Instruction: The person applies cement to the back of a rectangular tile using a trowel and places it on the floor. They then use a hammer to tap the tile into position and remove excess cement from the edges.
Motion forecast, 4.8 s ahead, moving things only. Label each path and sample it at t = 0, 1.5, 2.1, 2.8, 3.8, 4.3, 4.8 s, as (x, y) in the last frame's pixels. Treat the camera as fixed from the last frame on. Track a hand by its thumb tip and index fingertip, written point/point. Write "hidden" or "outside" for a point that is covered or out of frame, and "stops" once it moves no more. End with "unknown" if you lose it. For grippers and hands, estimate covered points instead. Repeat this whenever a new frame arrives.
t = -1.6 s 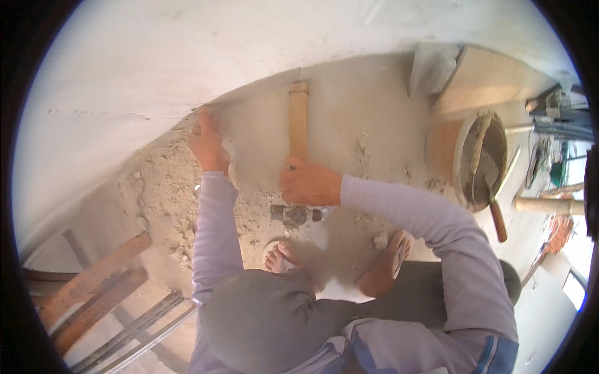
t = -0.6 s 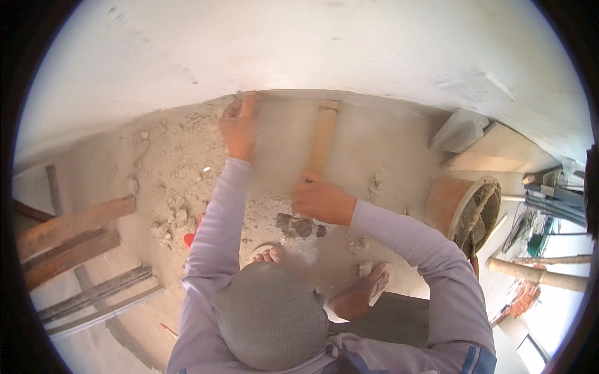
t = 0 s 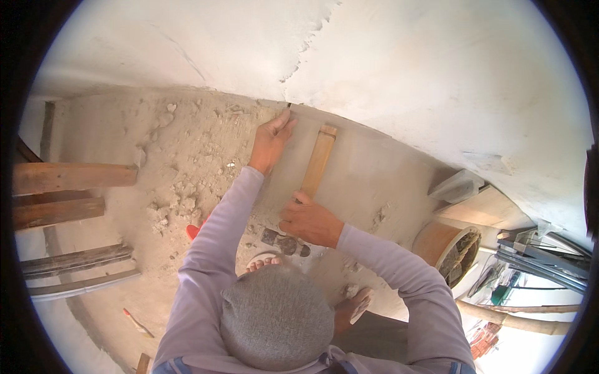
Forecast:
hammer with wooden handle: (308, 190) (338, 199) (345, 199) (343, 197) (340, 195) (351, 197) (352, 197)
left hand: (289, 126)/(287, 112) (306, 117)/(288, 113) (314, 114)/(289, 112) (311, 109)/(283, 107) (312, 111)/(285, 109) stops
right hand: (292, 229)/(293, 228) (317, 242)/(317, 238) (322, 241)/(322, 237) (321, 236)/(321, 233) (318, 232)/(321, 232) (330, 237)/(332, 234) (331, 236)/(333, 234)

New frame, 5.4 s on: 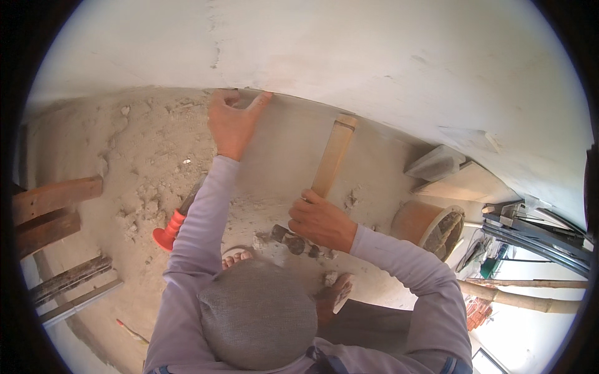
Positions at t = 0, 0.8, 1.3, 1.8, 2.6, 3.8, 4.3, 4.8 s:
hammer with wooden handle: (321, 185) (319, 185) (309, 181) (309, 179) (317, 181) (319, 199) stops
left hand: (268, 95)/(237, 97) (267, 93)/(237, 96) (265, 95)/(236, 96) (266, 93)/(237, 96) (271, 101)/(243, 100) (261, 116)/(245, 96) (254, 89)/(239, 90) (252, 90)/(229, 89)
right hand: (303, 228)/(304, 227) (300, 226)/(302, 224) (288, 219)/(289, 219) (289, 215)/(288, 215) (297, 221)/(293, 218) (294, 227)/(293, 224) (290, 227)/(289, 224) (286, 228)/(286, 225)

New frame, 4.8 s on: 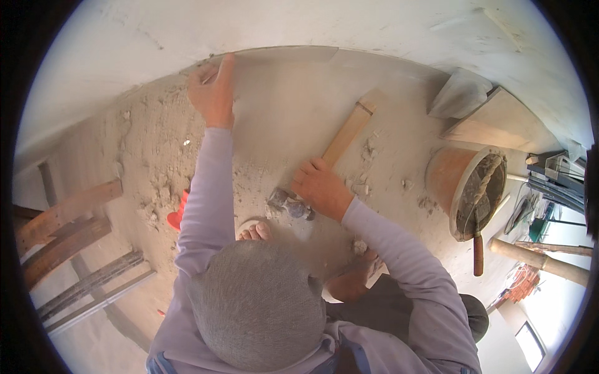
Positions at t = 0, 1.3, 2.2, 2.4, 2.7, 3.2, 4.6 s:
hammer with wooden handle: (330, 157) (325, 158) (329, 157) (331, 156) (330, 156) (337, 171) (347, 191)
left hand: (231, 59)/(213, 66) (317, 87)/(312, 53) (214, 72)/(207, 55) (216, 74)/(209, 55) (215, 78)/(209, 56) (214, 78)/(209, 56) (216, 84)/(216, 59)
right hand: (303, 193)/(302, 190) (298, 192)/(298, 192) (301, 189)/(301, 187) (301, 188)/(303, 188) (300, 190)/(302, 188) (306, 199)/(307, 197) (257, 128)/(261, 128)

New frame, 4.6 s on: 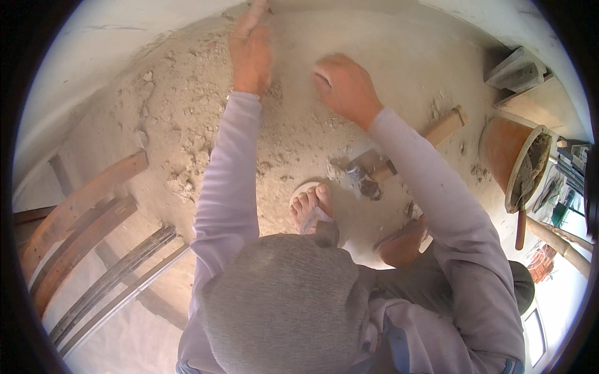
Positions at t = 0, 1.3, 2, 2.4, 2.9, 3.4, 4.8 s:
right hand: (316, 79)/(320, 79) (303, 55)/(289, 29) (298, 52)/(288, 28) (296, 51)/(287, 25) (294, 49)/(288, 27) (294, 49)/(286, 26) (306, 80)/(299, 71)

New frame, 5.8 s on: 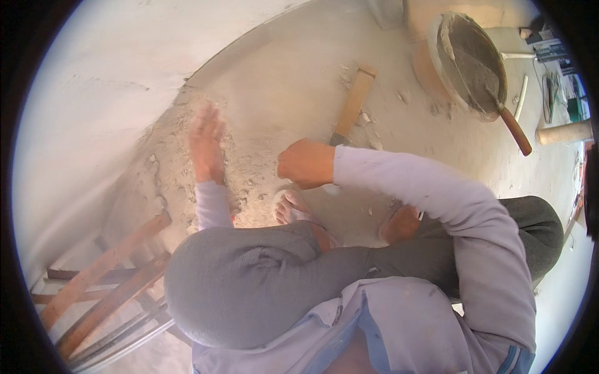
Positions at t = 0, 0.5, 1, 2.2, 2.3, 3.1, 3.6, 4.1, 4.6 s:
left hand: (215, 118)/(208, 103) (252, 134)/(253, 122) (273, 61)/(269, 30) (257, 50)/(263, 29) (257, 50)/(263, 29) (308, 150)/(311, 135) (289, 211)/(306, 200) (241, 130)/(239, 118) (235, 99)/(220, 96)
right hand: (300, 174)/(299, 172) (416, 78)/(415, 77) (408, 83)/(400, 77) (397, 87)/(391, 84) (397, 87)/(392, 85) (406, 78)/(390, 74) (425, 50)/(417, 46) (447, 45)/(435, 39) (442, 39)/(423, 29)

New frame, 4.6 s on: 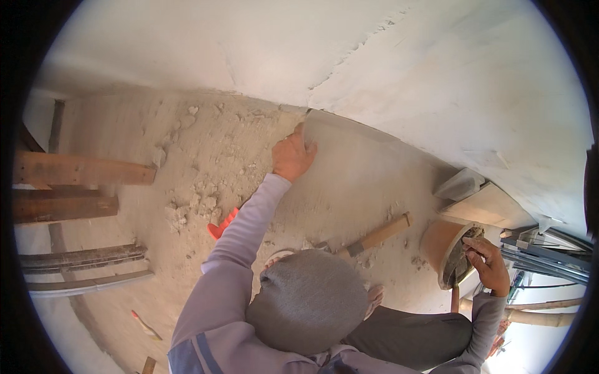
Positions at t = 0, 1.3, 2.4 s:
left hand: (313, 147)/(301, 127) outside unknown
right hand: (470, 257)/(467, 242) outside outside

